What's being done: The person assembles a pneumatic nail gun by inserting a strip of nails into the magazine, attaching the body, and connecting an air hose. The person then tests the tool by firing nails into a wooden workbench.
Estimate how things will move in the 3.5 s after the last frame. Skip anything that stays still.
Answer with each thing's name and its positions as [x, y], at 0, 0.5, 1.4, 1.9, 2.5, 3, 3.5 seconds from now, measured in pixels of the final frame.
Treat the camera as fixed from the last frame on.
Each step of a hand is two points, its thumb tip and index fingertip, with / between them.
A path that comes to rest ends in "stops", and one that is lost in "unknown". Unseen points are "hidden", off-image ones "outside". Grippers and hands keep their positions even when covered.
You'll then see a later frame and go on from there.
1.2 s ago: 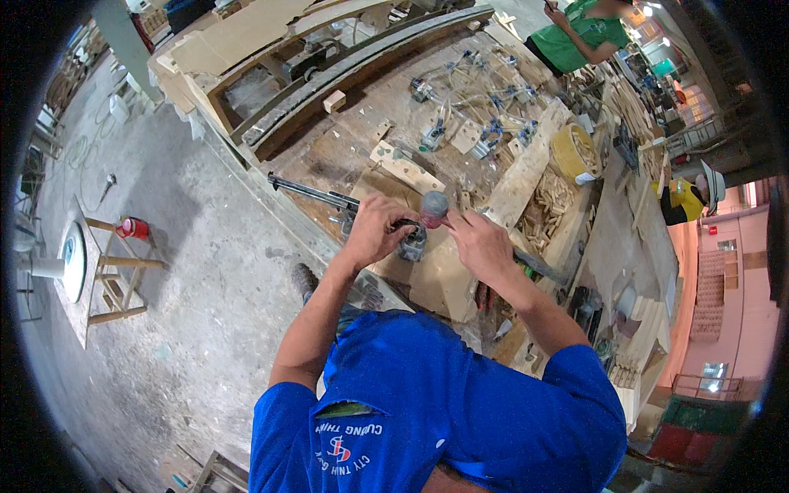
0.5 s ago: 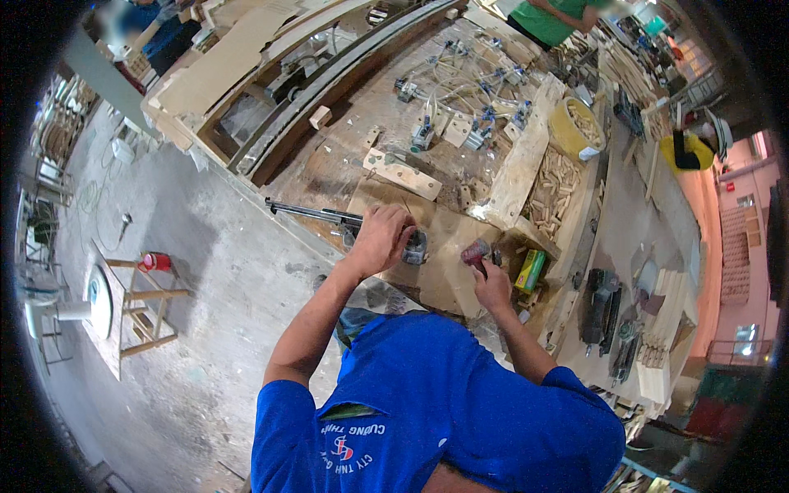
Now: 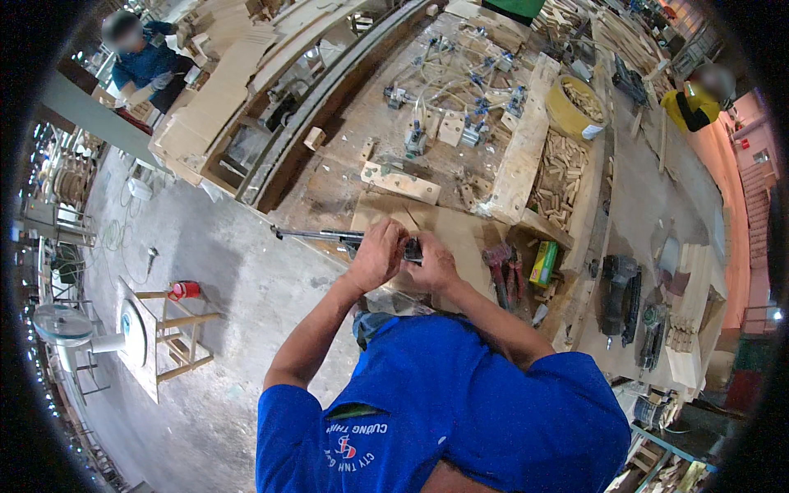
pneumatic nail gun: [390, 246] [399, 238] [414, 260] [421, 260] [412, 273] [433, 257] [409, 231]
left hand: [401, 242]/[404, 235] [349, 194]/[350, 195] [328, 281]/[326, 278] [335, 298]/[334, 296] [338, 290]/[336, 286] [358, 223]/[355, 221] [347, 190]/[345, 188]
right hand: [401, 264]/[412, 235] [415, 245]/[423, 239] [440, 201]/[436, 213] [445, 192]/[442, 208] [447, 237]/[443, 234] [465, 252]/[465, 242] [450, 235]/[460, 228]

